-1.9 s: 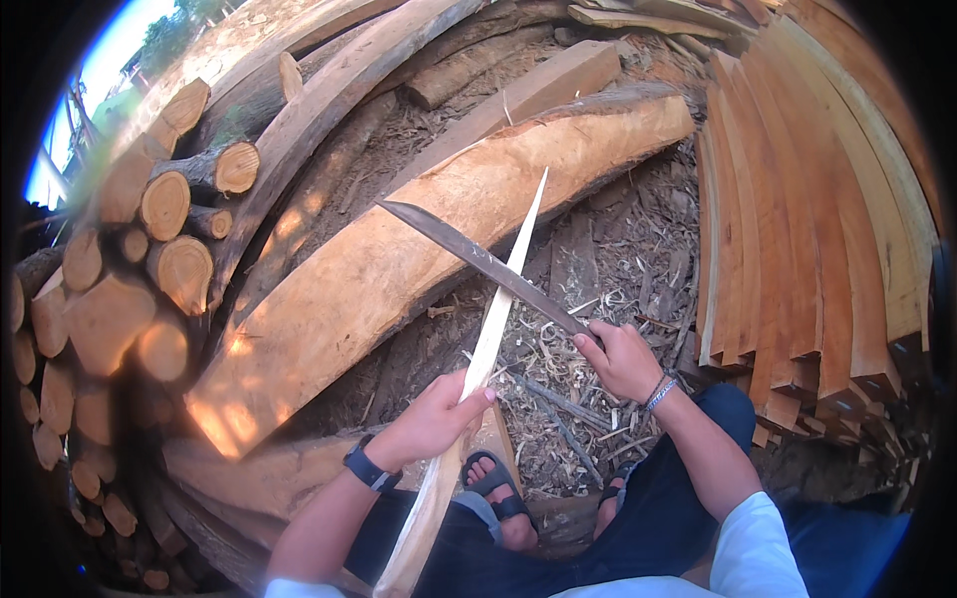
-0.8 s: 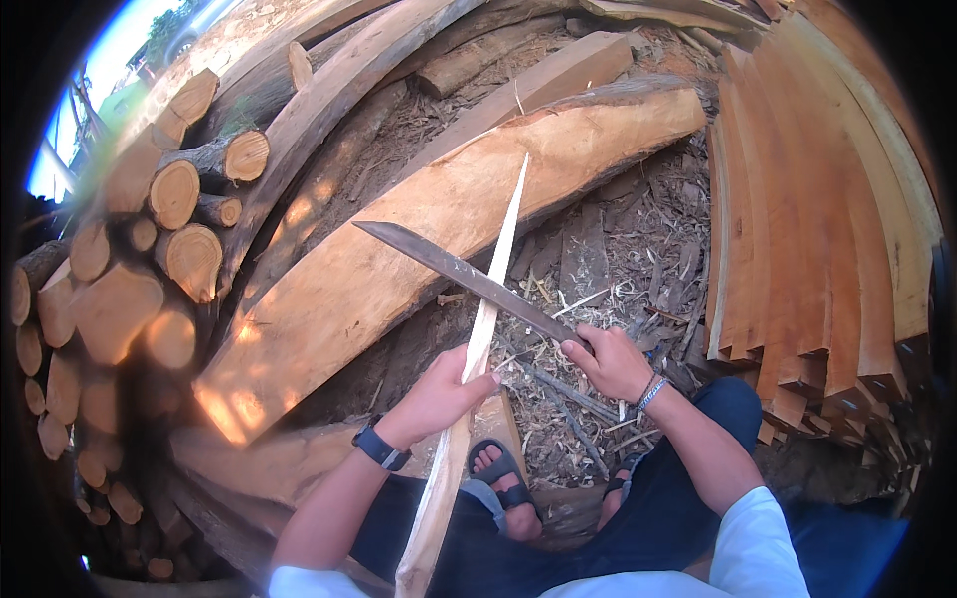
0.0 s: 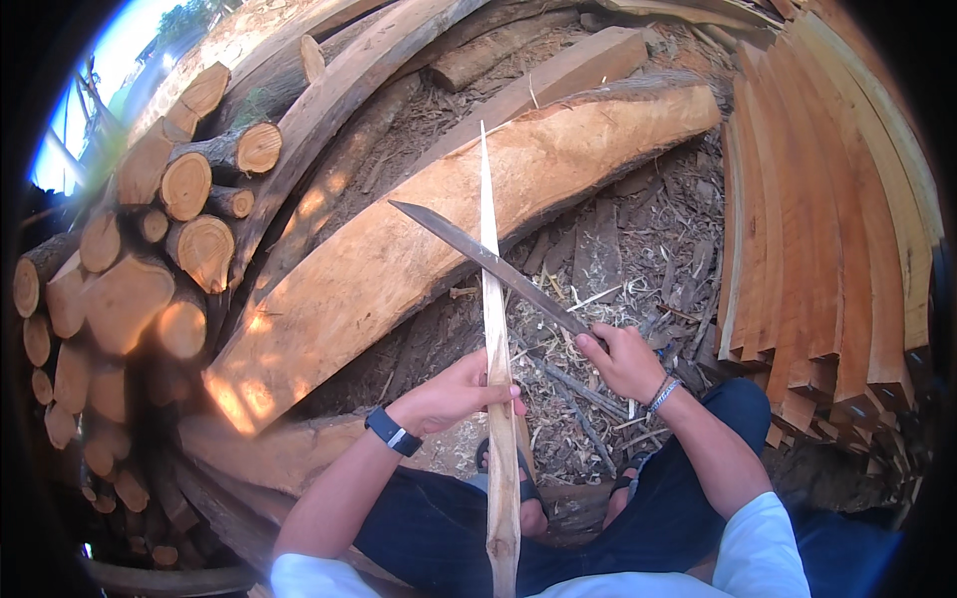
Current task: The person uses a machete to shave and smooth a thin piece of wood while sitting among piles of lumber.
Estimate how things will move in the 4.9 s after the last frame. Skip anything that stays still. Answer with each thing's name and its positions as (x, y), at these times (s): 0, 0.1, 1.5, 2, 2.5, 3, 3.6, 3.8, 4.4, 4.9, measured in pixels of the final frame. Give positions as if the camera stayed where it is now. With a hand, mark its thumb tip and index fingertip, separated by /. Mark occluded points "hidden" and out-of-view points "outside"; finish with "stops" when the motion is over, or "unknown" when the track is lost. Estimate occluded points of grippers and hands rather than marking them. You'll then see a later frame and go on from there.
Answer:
long steel machete: (505, 274) (505, 270) (493, 298) (511, 261) (491, 303) (507, 272) (552, 230) (565, 226) (629, 197) (577, 217)
thin pointed wooden stick: (498, 359) (499, 359) (474, 385) (479, 391) (473, 396) (475, 395) (497, 384) (499, 364) (519, 380) (505, 373)
left hand: (521, 392)/(520, 371) (521, 394)/(519, 371) (507, 340)/(508, 347) (512, 343)/(509, 351) (509, 338)/(507, 345) (513, 343)/(506, 347) (523, 369)/(522, 367) (521, 376)/(519, 371) (530, 402)/(530, 390) (519, 388)/(518, 371)
right hand: (578, 338)/(598, 354) (579, 337)/(598, 355) (573, 348)/(598, 358) (576, 337)/(598, 351) (572, 346)/(598, 356) (574, 333)/(595, 347) (601, 293)/(616, 316) (616, 285)/(628, 310) (652, 262)/(658, 287) (625, 281)/(639, 301)

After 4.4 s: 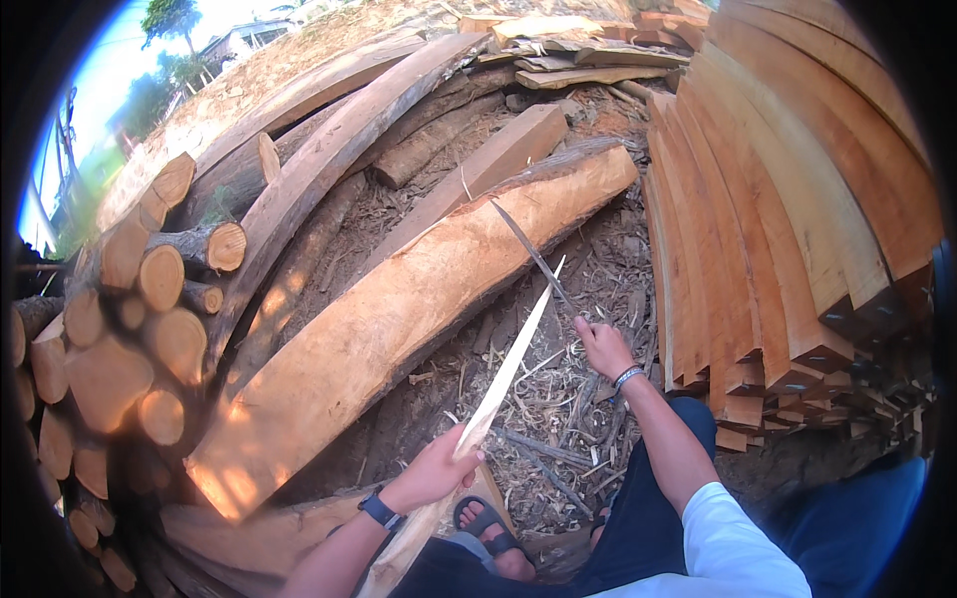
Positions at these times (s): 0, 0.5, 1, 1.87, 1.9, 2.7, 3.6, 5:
long steel machete: (547, 272) (504, 298) (552, 261) (459, 359) (449, 374) (454, 345) (471, 322) (463, 323)
thin pointed wooden stick: (471, 438) (459, 434) (472, 439) (444, 425) (439, 424) (455, 415) (463, 414) (380, 396)
left hand: (483, 454)/(482, 445) (472, 444)/(470, 432) (482, 454)/(482, 439) (461, 422)/(458, 413) (459, 422)/(455, 413) (471, 430)/(468, 396) (479, 444)/(476, 388) (357, 408)/(390, 355)
right hand: (574, 322)/(586, 343) (552, 343)/(570, 358) (584, 314)/(596, 333) (525, 400)/(548, 397) (523, 404)/(546, 400) (522, 392)/(547, 401) (528, 375)/(545, 393) (520, 377)/(534, 395)

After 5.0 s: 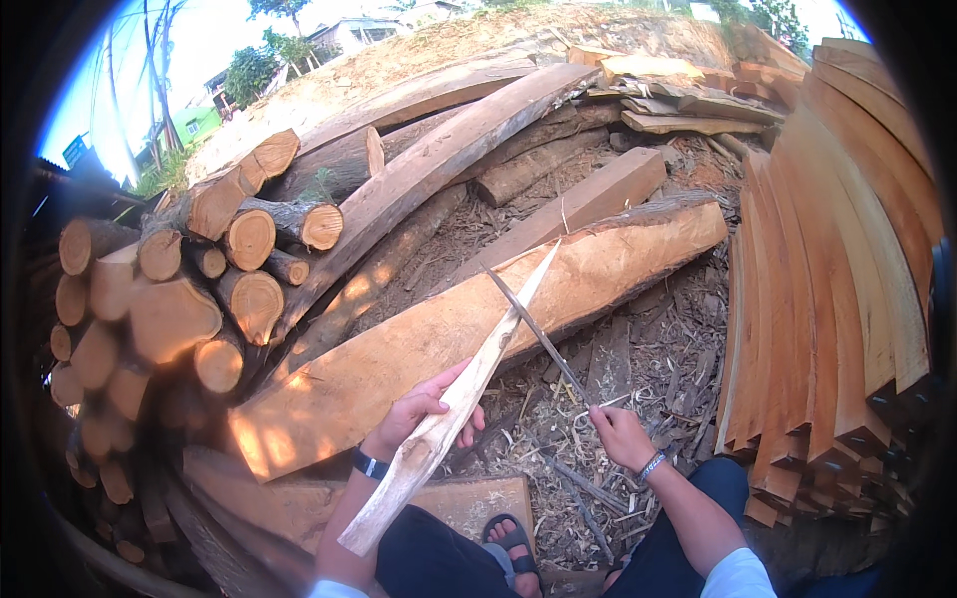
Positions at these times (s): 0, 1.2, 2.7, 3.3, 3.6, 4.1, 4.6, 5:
long steel machete: (549, 347) (548, 312) (474, 384) (484, 401) (486, 404) (490, 397) (534, 352) (496, 385)
thin pointed wooden stick: (462, 396) (457, 309) (411, 418) (449, 413) (451, 409) (445, 407) (443, 405) (436, 412)
left hand: (439, 402)/(479, 362) (468, 300)/(479, 303) (363, 441)/(388, 441) (390, 451)/(408, 452) (393, 446)/(409, 446) (406, 440)/(411, 437) (411, 442)/(409, 435) (413, 438)/(411, 431)
right hand: (591, 409)/(598, 429) (573, 375)/(578, 406) (536, 454)/(564, 456) (556, 459)/(588, 457) (559, 458)/(591, 457) (555, 459)/(583, 460) (573, 434)/(590, 446) (556, 453)/(581, 459)

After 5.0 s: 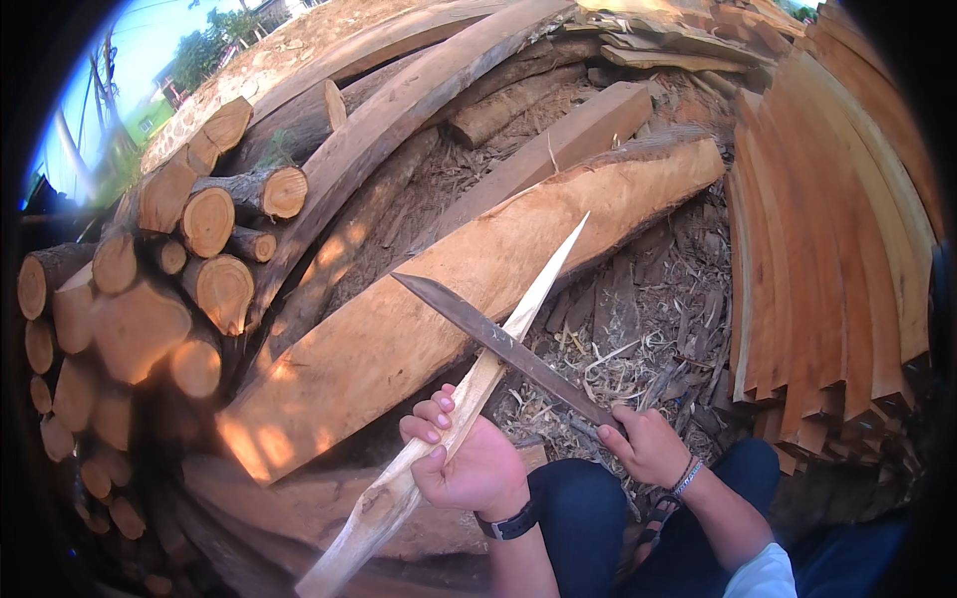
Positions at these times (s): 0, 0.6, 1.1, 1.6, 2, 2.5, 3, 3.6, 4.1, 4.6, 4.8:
long steel machete: (517, 354) (541, 327) (523, 348) (506, 368) (520, 346) (514, 353) (523, 344) (526, 340) (545, 324) (524, 336) (517, 342)
left hand: (440, 449)/(433, 439) (442, 450)/(435, 439) (438, 446)/(431, 435) (435, 446)/(427, 435) (448, 442)/(437, 433) (452, 445)/(441, 435) (442, 447)/(436, 436) (449, 444)/(439, 434) (440, 444)/(429, 434) (450, 453)/(435, 433) (412, 424)/(413, 394)
right hand: (599, 428)/(622, 428) (606, 415)/(626, 425) (600, 422)/(618, 426) (592, 431)/(614, 433) (592, 426)/(612, 433) (598, 423)/(618, 430) (599, 419)/(617, 428) (599, 416)/(616, 429) (598, 408)/(614, 420) (600, 421)/(618, 428) (595, 422)/(613, 432)

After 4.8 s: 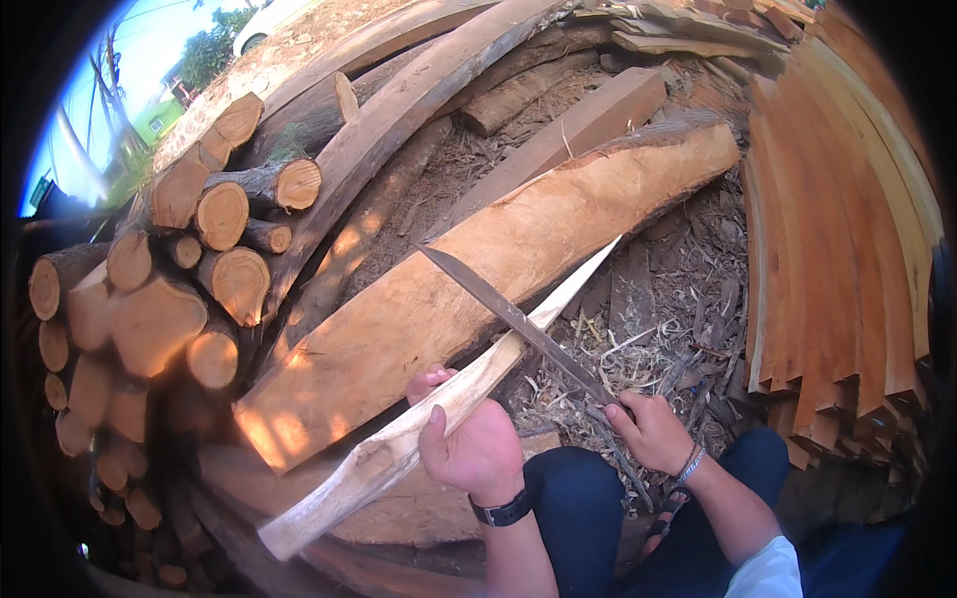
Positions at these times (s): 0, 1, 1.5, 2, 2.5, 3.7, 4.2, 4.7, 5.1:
long steel machete: (528, 329) (711, 218) (815, 246) (788, 186) (727, 205) (588, 366) (581, 415) (582, 413) (586, 395)
thin pointed wooden stick: (458, 399) (592, 359) (632, 356) (691, 357) (657, 342) (592, 344) (580, 352) (596, 355) (602, 354)
left hand: (420, 410)/(422, 381) (500, 358)/(540, 352) (517, 388)/(556, 353) (496, 417)/(625, 410) (664, 491)/(673, 483) (626, 468)/(630, 469) (612, 463)/(615, 484) (620, 467)/(620, 490) (624, 472)/(621, 496)
right hand: (606, 410)/(624, 422) (677, 344)/(679, 339) (747, 304)/(747, 318) (748, 249)/(752, 260) (719, 302)/(721, 307) (672, 407)/(699, 392) (654, 432)/(691, 410) (657, 428)/(696, 410) (660, 422)/(695, 402)

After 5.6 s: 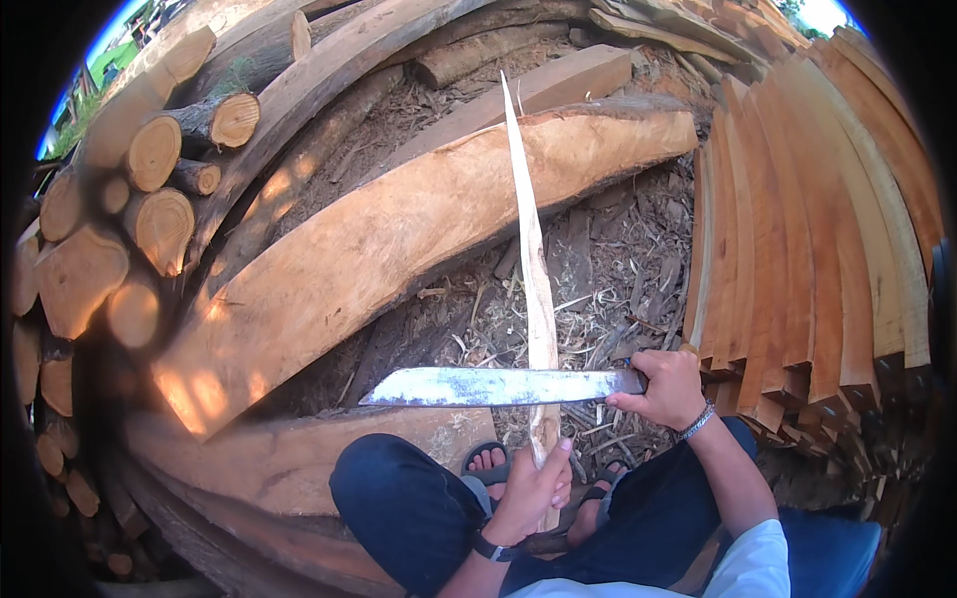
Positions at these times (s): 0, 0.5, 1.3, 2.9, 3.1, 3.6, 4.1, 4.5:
long steel machete: (520, 387) (528, 346) (526, 363) (534, 334) (544, 320) (564, 299) (554, 326) (536, 358)
thin pointed wooden stick: (540, 305) (557, 310) (554, 304) (560, 315) (572, 318) (587, 313) (578, 313) (549, 315)
left hand: (567, 441)/(564, 471) (574, 445)/(570, 475) (574, 446)/(569, 474) (574, 448)/(568, 477) (582, 450)/(574, 480) (590, 454)/(581, 483) (589, 456)/(583, 476) (569, 446)/(566, 474)
right hand: (606, 393)/(646, 376) (608, 379)/(646, 364) (610, 382)/(646, 369) (609, 368)/(646, 361) (616, 351)/(652, 343) (628, 344)/(661, 345) (630, 355)/(661, 350) (615, 375)/(650, 363)

